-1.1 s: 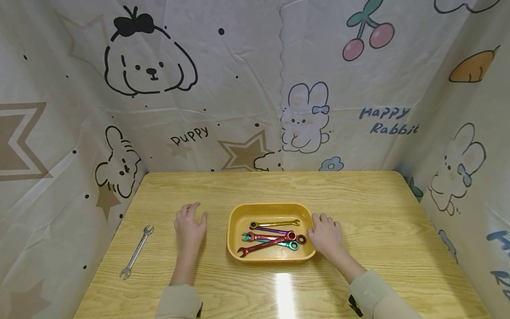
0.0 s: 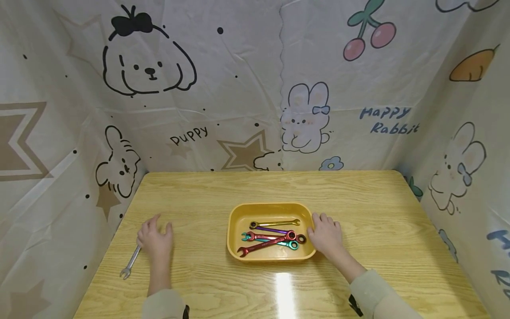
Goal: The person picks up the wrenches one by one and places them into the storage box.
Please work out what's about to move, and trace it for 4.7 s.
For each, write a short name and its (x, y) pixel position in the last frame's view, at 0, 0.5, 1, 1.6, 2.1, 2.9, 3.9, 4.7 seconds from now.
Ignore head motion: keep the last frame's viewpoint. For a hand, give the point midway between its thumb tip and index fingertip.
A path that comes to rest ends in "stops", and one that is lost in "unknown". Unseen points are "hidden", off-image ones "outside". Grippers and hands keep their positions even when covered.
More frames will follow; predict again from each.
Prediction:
left hand: (167, 218) (154, 223) (148, 228) (148, 233) stops

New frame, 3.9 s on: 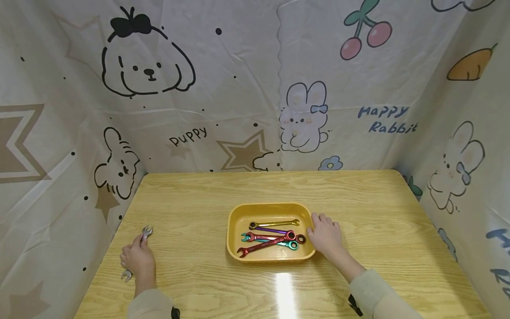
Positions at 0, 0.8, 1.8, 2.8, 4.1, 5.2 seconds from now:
silver open-end wrench: (137, 253) (139, 252) (147, 242) (170, 227) (207, 218) (241, 226)
left hand: (145, 236) (147, 235) (156, 224) (181, 211) (221, 206) (255, 217)

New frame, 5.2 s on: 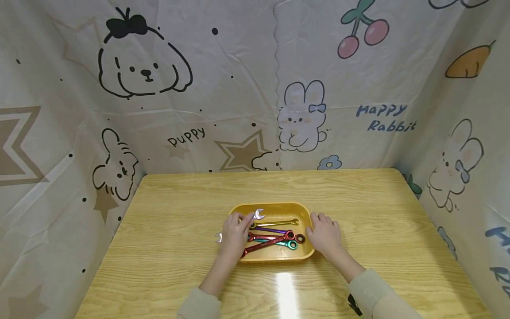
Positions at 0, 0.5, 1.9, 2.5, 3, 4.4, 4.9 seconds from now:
silver open-end wrench: (240, 226) (247, 231) (261, 240) (262, 242) (264, 245) (262, 250) (261, 251)
left hand: (254, 217) (262, 223) (278, 236) (279, 242) (280, 247) (277, 253) (278, 251)

